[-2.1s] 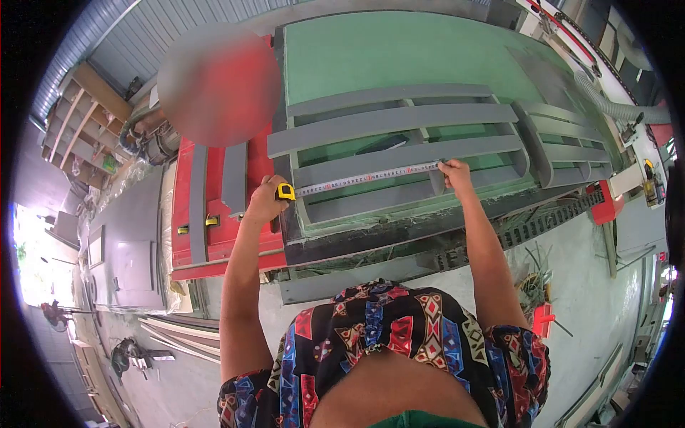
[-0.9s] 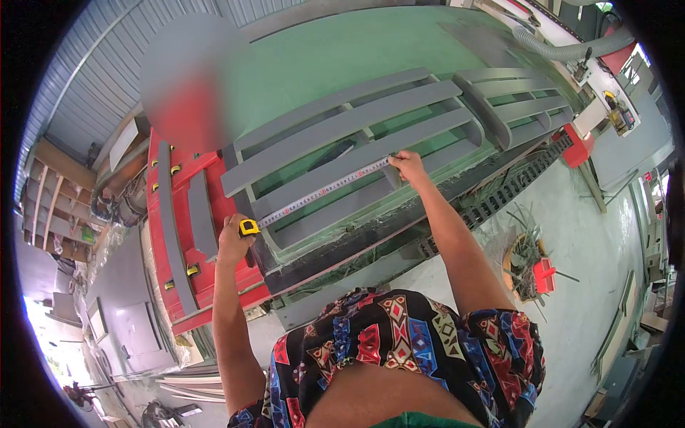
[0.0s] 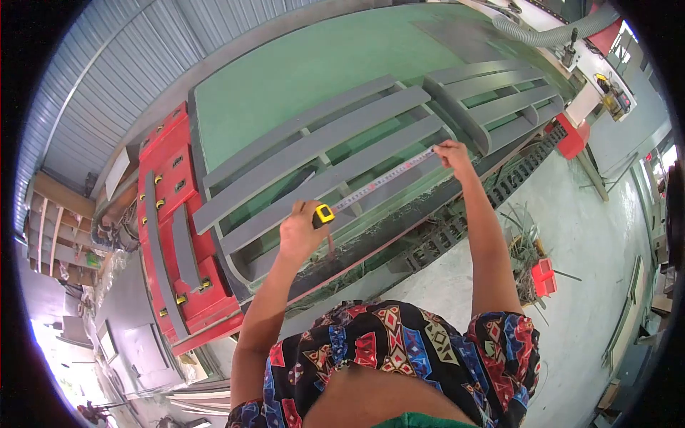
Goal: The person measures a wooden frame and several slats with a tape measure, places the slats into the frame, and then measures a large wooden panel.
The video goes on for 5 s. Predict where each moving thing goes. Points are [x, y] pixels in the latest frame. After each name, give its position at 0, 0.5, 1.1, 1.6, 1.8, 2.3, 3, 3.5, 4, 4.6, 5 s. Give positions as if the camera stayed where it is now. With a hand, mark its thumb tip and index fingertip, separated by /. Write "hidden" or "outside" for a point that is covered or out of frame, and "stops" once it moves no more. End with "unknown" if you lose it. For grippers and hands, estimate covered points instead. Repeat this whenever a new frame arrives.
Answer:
yellow and black tape measure: [323, 215] [335, 198] [333, 194] [333, 192] [333, 192] [333, 193] [337, 191] [344, 205] [319, 260] [253, 370] [241, 408]
left hand: [324, 225]/[319, 207] [336, 208]/[332, 189] [335, 203]/[331, 184] [335, 202]/[330, 183] [335, 202]/[330, 183] [333, 203]/[327, 186] [333, 203]/[327, 183] [334, 221]/[326, 201] [321, 273]/[306, 256] [255, 382]/[238, 371] [246, 415]/[233, 407]
right hand: [434, 147]/[436, 150] [457, 130]/[459, 134] [449, 128]/[452, 132] [448, 129]/[451, 133] [448, 129]/[451, 133] [446, 129]/[450, 132] [447, 129]/[449, 132] [453, 125]/[454, 126] [352, 210]/[352, 209] [258, 357]/[261, 358] [240, 399]/[244, 398]

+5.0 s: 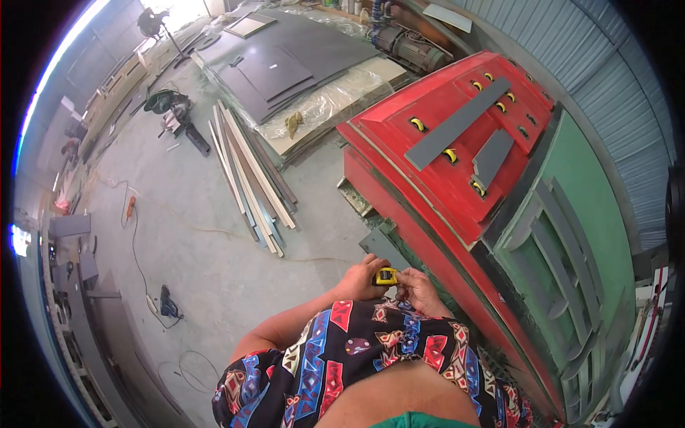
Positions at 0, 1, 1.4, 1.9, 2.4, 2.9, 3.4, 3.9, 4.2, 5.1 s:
yellow and black tape measure: [386, 277] [379, 293] [352, 260] hidden hidden hidden [273, 139] [289, 116] [292, 107] [266, 72]
left hand: [386, 289]/[388, 268] [380, 307]/[378, 285] [349, 271]/[350, 253] [295, 204]/[295, 202] [267, 212]/[268, 208] [260, 182]/[263, 172] [272, 144]/[272, 138] [290, 114]/[286, 109] [292, 108]/[290, 100] [265, 73]/[265, 68]
right hand: [400, 273]/[401, 277] [391, 286]/[391, 288] [376, 257]/[384, 260] [238, 229]/[235, 198] [227, 209]/[226, 180] [218, 189]/[213, 166] [273, 129]/[279, 118] [298, 117]/[300, 122] [300, 107]/[299, 111] [272, 69]/[275, 70]

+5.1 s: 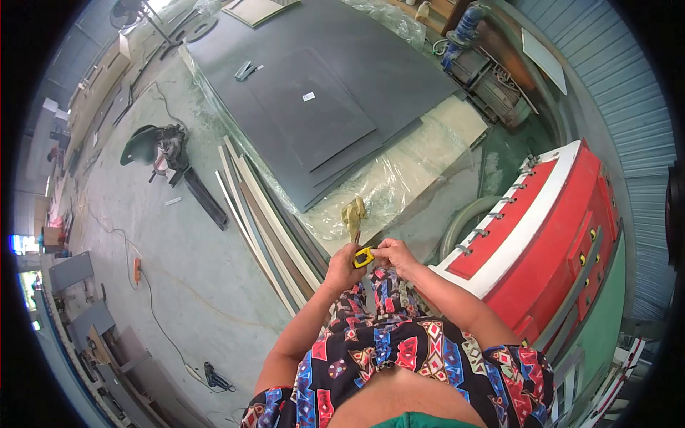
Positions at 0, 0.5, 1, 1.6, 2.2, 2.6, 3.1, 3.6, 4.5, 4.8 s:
yellow and black tape measure: [363, 258] [317, 204] [290, 216] [303, 172] [302, 173] [300, 171] [302, 172] [312, 185] stops
left hand: [364, 267]/[359, 249] [319, 215]/[315, 205] [290, 231]/[286, 223] [303, 179]/[300, 170] [303, 178]/[299, 170] [301, 174]/[298, 167] [303, 176]/[299, 169] [312, 189]/[310, 180] stops
right hand: [373, 250]/[378, 250] [381, 171]/[385, 172] [399, 151]/[401, 154] [379, 129]/[380, 131] [375, 124]/[376, 126] [374, 124]/[375, 126] [375, 129]/[378, 133] [390, 148]/[392, 151] stops

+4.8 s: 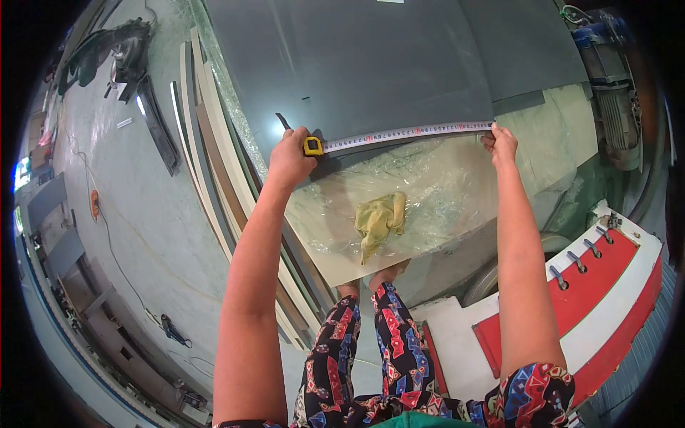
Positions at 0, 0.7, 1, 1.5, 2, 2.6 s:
yellow and black tape measure: [312, 147] [315, 149] [347, 188] [393, 306] [386, 369] outside
left hand: [310, 159]/[306, 139] [310, 163]/[308, 142] [341, 200]/[342, 181] [392, 321]/[386, 301] [388, 372]/[381, 349] outside
right hand: [493, 123]/[490, 126] [494, 126]/[492, 127] [492, 152]/[490, 155] [414, 292]/[415, 293] [382, 372]/[397, 364] outside

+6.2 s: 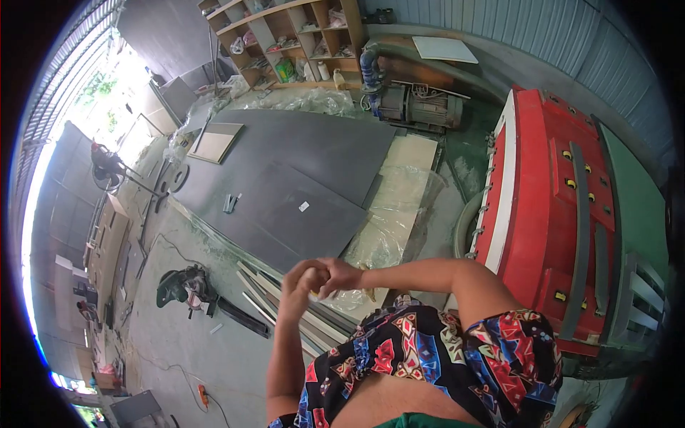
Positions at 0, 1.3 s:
left hand: [314, 270]/[323, 269] [299, 360]/[306, 351]
right hand: [322, 297]/[311, 273] [396, 282]/[402, 279]

